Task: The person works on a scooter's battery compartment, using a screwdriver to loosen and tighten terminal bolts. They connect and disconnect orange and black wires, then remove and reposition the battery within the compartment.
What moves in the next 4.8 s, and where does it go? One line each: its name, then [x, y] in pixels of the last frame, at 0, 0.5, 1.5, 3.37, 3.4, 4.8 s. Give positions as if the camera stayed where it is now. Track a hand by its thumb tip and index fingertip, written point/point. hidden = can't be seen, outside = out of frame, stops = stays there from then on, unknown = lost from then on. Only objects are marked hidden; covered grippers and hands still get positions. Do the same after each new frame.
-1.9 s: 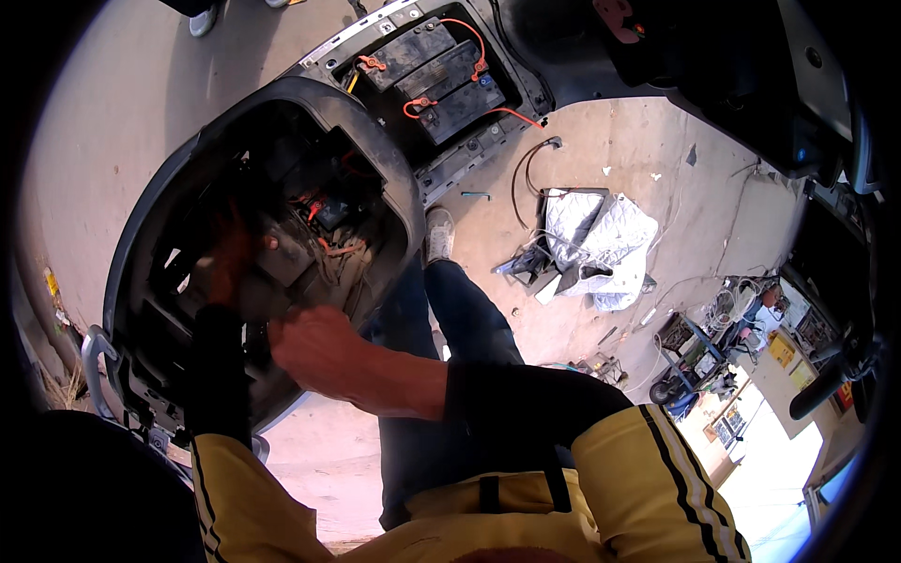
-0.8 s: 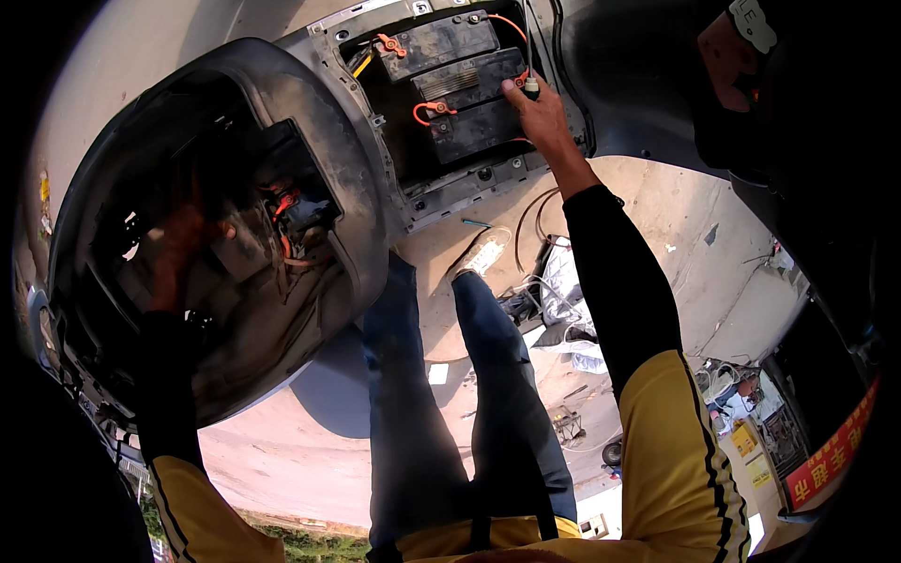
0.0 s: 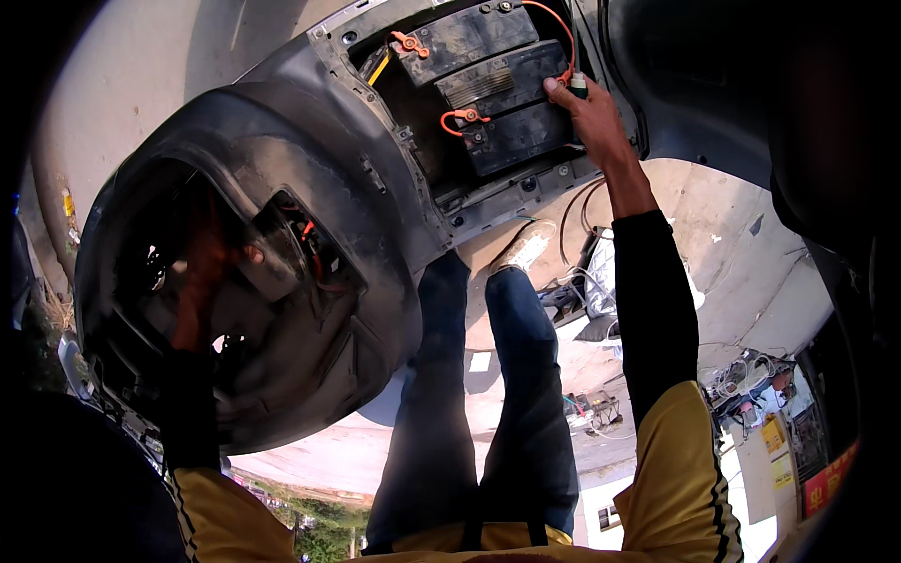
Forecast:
long-shaft screwdriver: [577, 72] [558, 69] [616, 201] [635, 314] [634, 315] outside
left hand: [250, 251]/[223, 201] [241, 244]/[227, 203] [171, 484]/[153, 473] [378, 266]/[367, 258] [378, 266]/[368, 259] [444, 411]/[443, 426]
right hand: [546, 78]/[549, 86] [530, 90]/[533, 90] [572, 207]/[589, 175] [593, 343]/[622, 320] [590, 348]/[617, 323] outside/[475, 538]

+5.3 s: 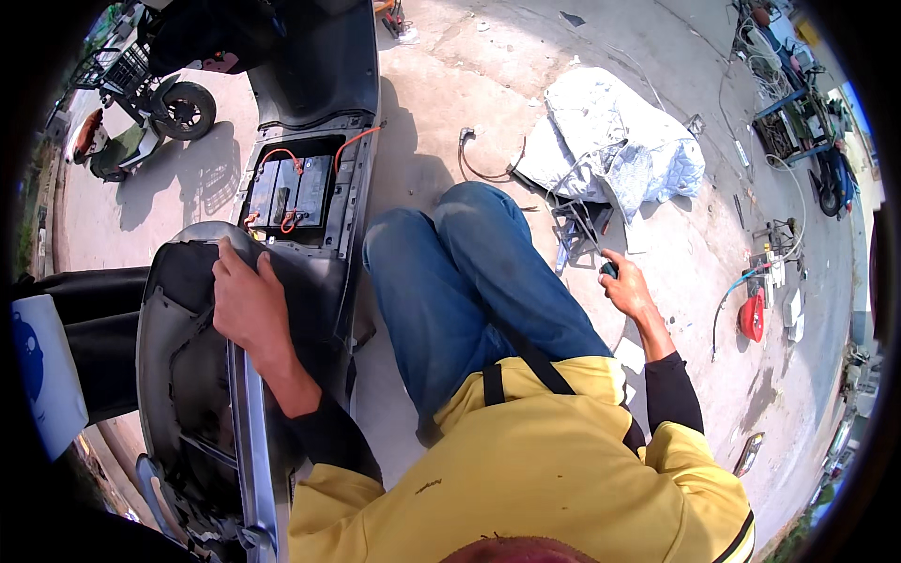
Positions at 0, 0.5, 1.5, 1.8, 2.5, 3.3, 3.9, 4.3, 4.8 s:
long-shaft screwdriver: [598, 255] hidden hidden hidden hidden hidden [594, 297] [537, 207] hidden
left hand: [256, 256]/[220, 241] [245, 261]/[216, 245] [244, 263]/[220, 248] [247, 263]/[222, 247] [289, 269]/[279, 250] [458, 389]/[457, 380] [251, 268]/[212, 263] [254, 267]/[215, 258] [256, 282]/[214, 269]
right hand: [601, 278]/[600, 252] [575, 329]/[576, 325] [558, 319]/[561, 318] [552, 320]/[555, 318] [530, 276]/[533, 272] [570, 303]/[571, 298] [601, 315]/[602, 302] [546, 226]/[545, 209] [399, 141]/[397, 119]

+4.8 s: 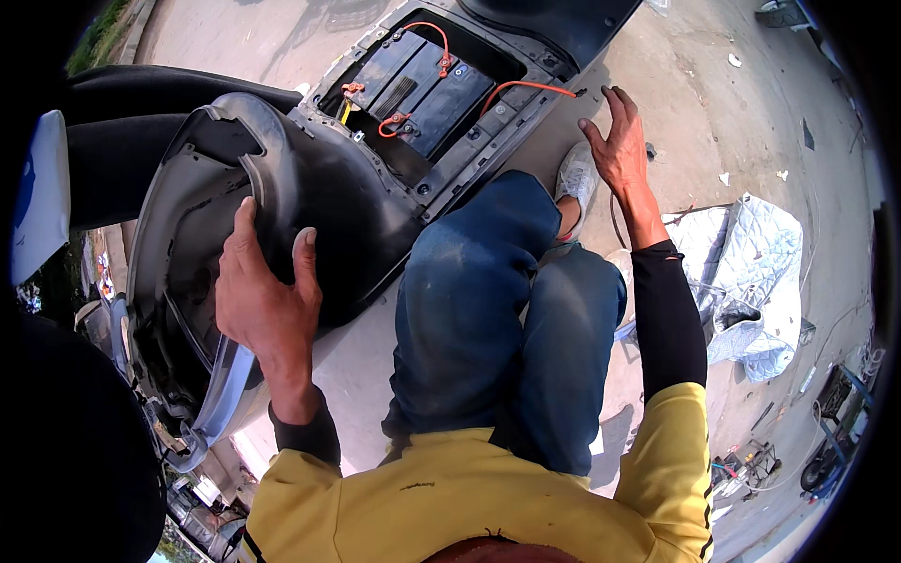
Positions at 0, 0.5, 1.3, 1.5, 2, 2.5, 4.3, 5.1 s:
long orange battery wire with black terminal: [531, 84] [502, 95] [522, 72] [476, 74] [494, 78] [479, 91] [490, 106] [522, 94]
left hand: [299, 232]/[245, 199] [318, 233]/[253, 197] [331, 258]/[254, 217] [332, 262]/[250, 226] [326, 259]/[249, 230] [336, 239]/[310, 206] [480, 206]/[475, 201] [530, 199]/[530, 196]
right hand: [589, 125]/[605, 98] [523, 84]/[527, 97] [561, 51]/[562, 64] [491, 58]/[495, 65] [493, 50]/[498, 55] [476, 70]/[470, 67] [524, 88]/[527, 92] [543, 56]/[535, 59]

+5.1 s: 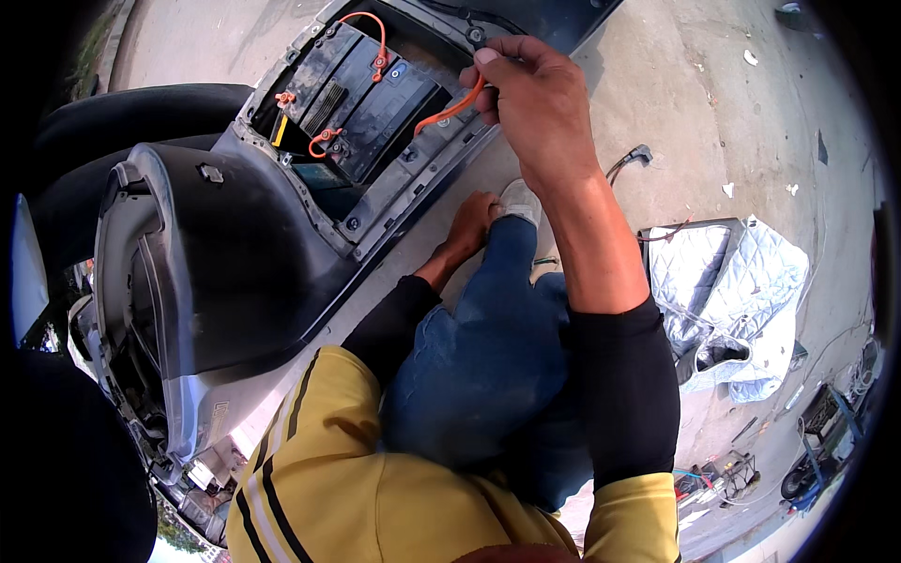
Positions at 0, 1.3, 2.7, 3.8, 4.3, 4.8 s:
long orange battery wire with black terminal: [456, 107] [421, 152] [427, 120] [436, 113] [442, 108] [444, 104]
left hand: [494, 208]/[495, 204] [383, 117]/[379, 103] [389, 78]/[382, 73] [397, 77]/[392, 73] stops
right hand: [482, 55]/[476, 57] [408, 105]/[411, 106] [429, 64]/[426, 59] [439, 55]/[435, 52] stops

